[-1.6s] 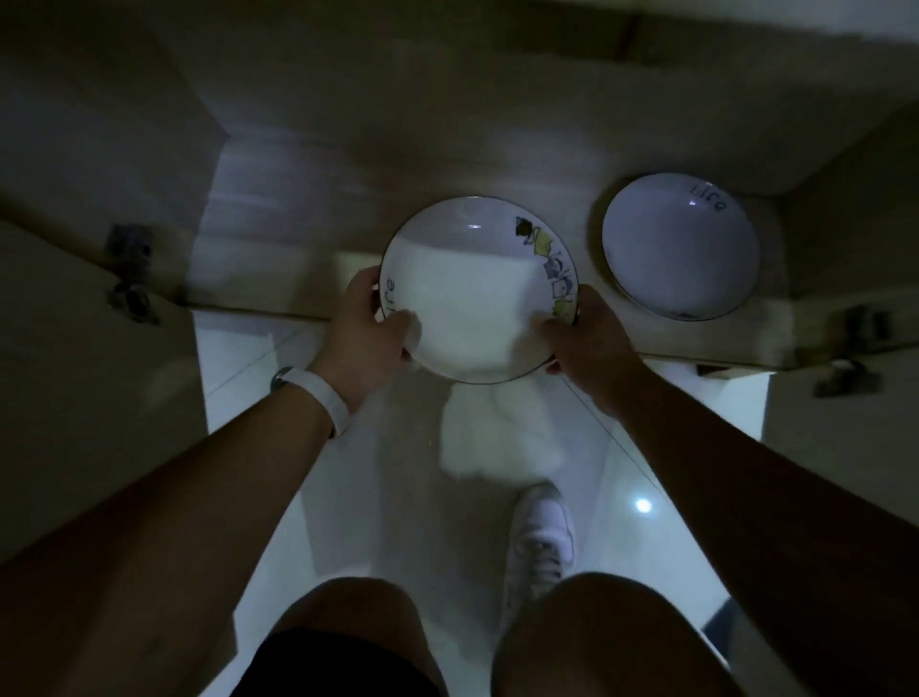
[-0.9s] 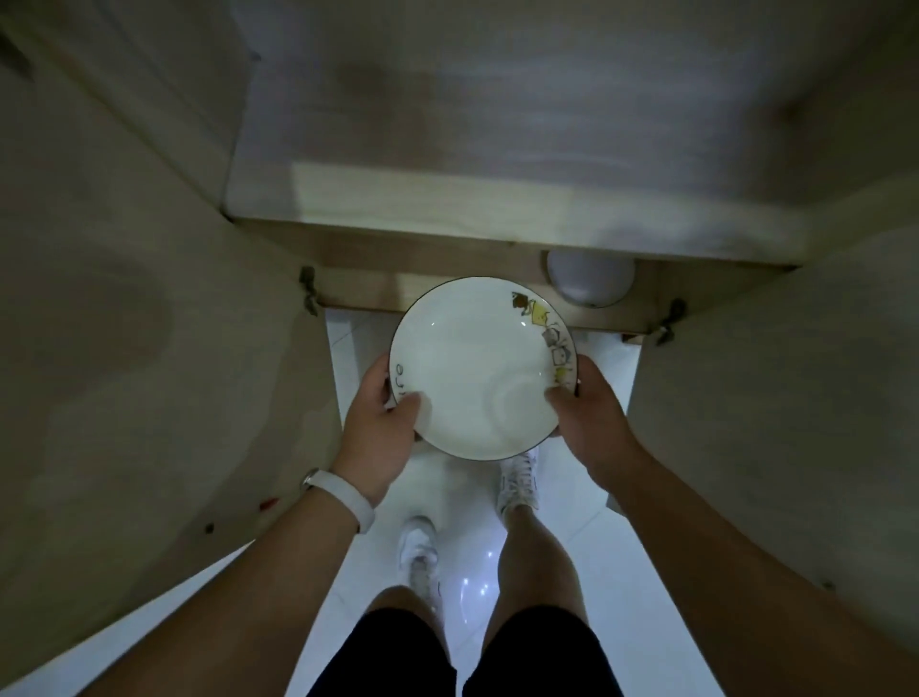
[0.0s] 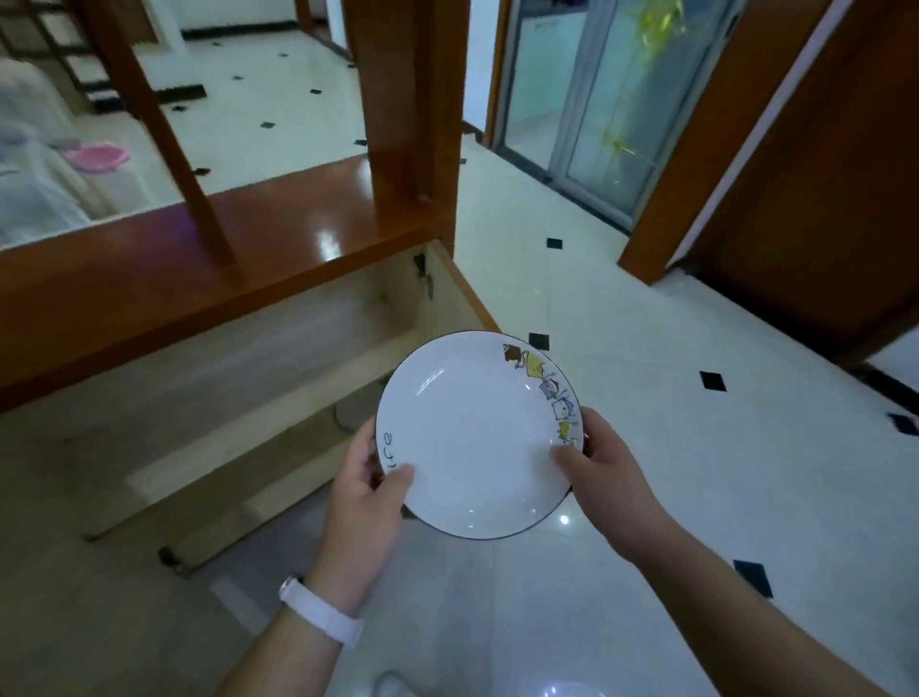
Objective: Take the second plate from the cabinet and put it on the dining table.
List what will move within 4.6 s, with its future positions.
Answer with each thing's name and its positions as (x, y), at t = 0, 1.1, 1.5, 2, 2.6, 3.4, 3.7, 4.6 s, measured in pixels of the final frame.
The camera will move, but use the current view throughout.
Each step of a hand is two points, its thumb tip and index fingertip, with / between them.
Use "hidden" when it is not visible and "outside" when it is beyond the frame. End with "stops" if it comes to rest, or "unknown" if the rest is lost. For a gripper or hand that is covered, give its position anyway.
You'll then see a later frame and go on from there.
white plate with cartoon cats: (480, 434) outside outside hidden hidden hidden hidden outside
left hand: (409, 469)/(403, 414) outside outside unknown
right hand: (561, 454)/(543, 421) outside unknown

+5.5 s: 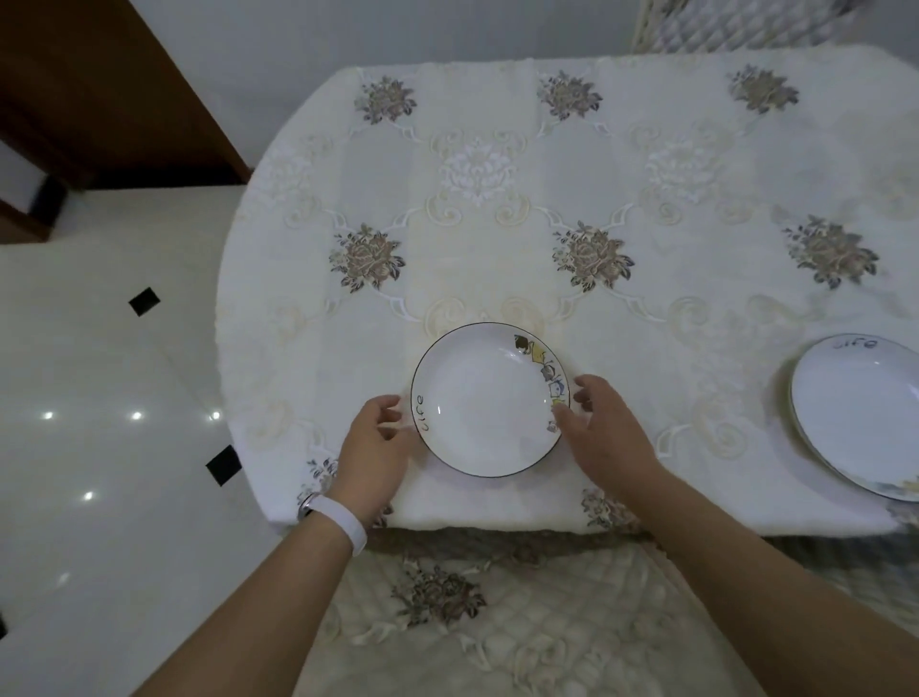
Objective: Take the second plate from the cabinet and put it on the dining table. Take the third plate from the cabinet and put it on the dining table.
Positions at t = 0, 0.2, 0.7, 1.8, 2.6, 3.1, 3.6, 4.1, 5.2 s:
left hand: (408, 427)/(402, 401) (381, 450)/(379, 422) outside/(149, 674) unknown
right hand: (556, 406)/(572, 380) (536, 409)/(541, 371) (290, 600)/(284, 534) outside outside unknown

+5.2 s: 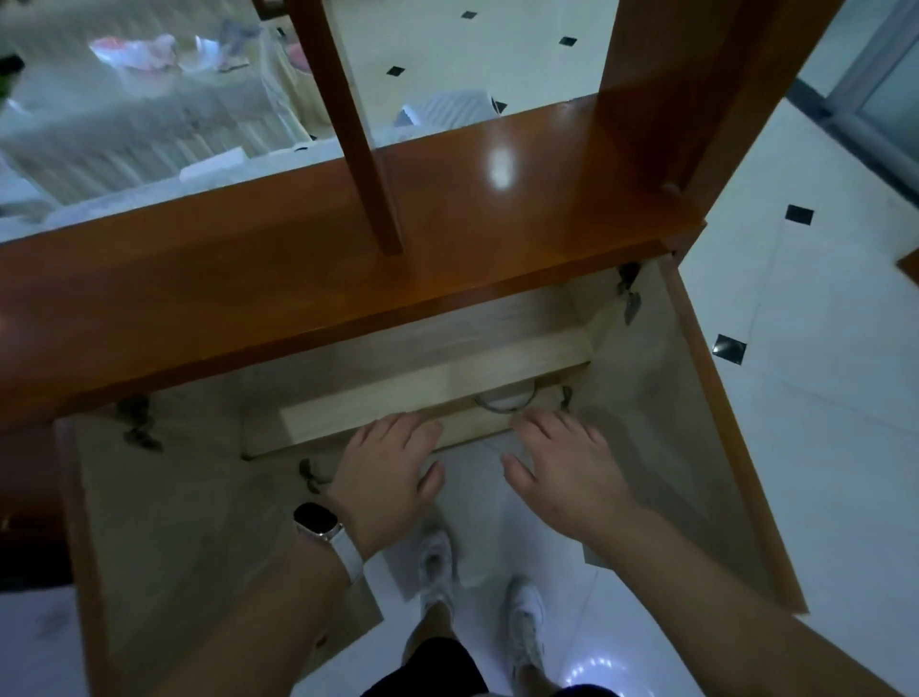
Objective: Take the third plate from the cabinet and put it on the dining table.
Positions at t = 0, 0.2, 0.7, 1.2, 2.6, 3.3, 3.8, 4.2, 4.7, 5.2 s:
white plate with cartoon cats: (507, 395) (507, 395) (507, 395) (507, 395) (499, 398) (501, 446) (530, 462) (552, 464) (690, 546) outside
left hand: (436, 464)/(432, 434) (429, 456)/(428, 434) (449, 444)/(450, 430) (464, 429)/(461, 417) (477, 406)/(477, 396) (471, 446)/(472, 436) (477, 466)/(491, 443) (479, 454)/(498, 431) (586, 470)/(626, 459) outside
right hand: (508, 454)/(512, 424) (487, 438)/(500, 424) (478, 437)/(488, 430) (503, 432)/(515, 425) (524, 416)/(527, 401) (537, 464)/(535, 446) (581, 489)/(574, 463) (624, 506)/(620, 466) (769, 673)/(787, 606) outside

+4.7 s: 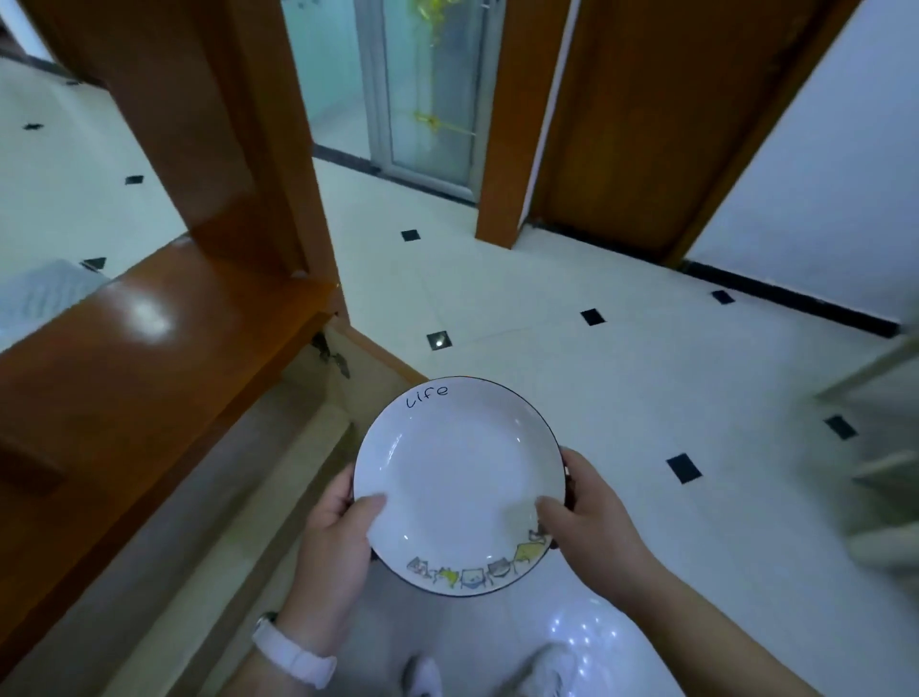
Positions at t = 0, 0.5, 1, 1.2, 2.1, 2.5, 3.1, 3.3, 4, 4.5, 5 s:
white plate with cartoon cats: (459, 486) (880, 540) outside outside outside outside hidden hidden hidden hidden hidden
left hand: (384, 502)/(397, 470) (720, 502)/(746, 471) outside outside outside outside outside outside outside unknown
right hand: (547, 510)/(526, 468) (907, 592)/(911, 541) outside outside outside outside unknown

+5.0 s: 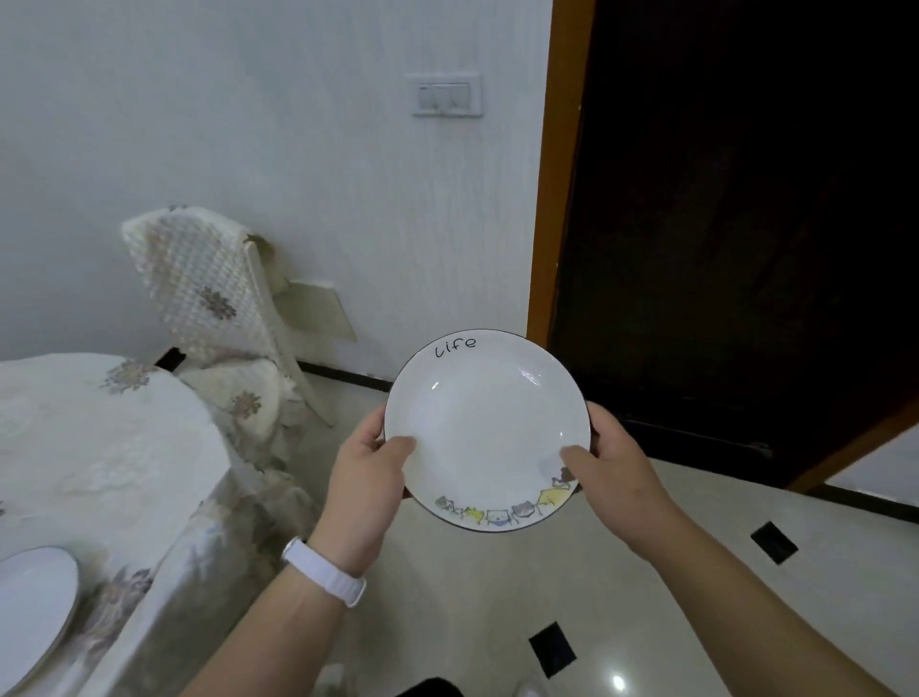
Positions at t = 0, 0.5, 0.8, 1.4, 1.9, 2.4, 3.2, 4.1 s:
white plate with cartoon cats: (487, 430) (391, 346) (343, 282) (240, 271) (171, 254) (91, 301) (34, 381) (48, 402)
left hand: (408, 444)/(424, 404) (332, 365)/(337, 336) (294, 305)/(298, 280) (200, 298)/(193, 284) (150, 283)/(133, 280) (80, 335)/(61, 334) (24, 415)/outside (40, 428)/(37, 421)
right hand: (569, 454)/(548, 409) (456, 351)/(436, 325) (400, 281)/(378, 259) (291, 258)/(266, 250) (208, 234)/(179, 226) (124, 272)/(92, 267) (68, 347)/(44, 356) (72, 372)/(67, 379)

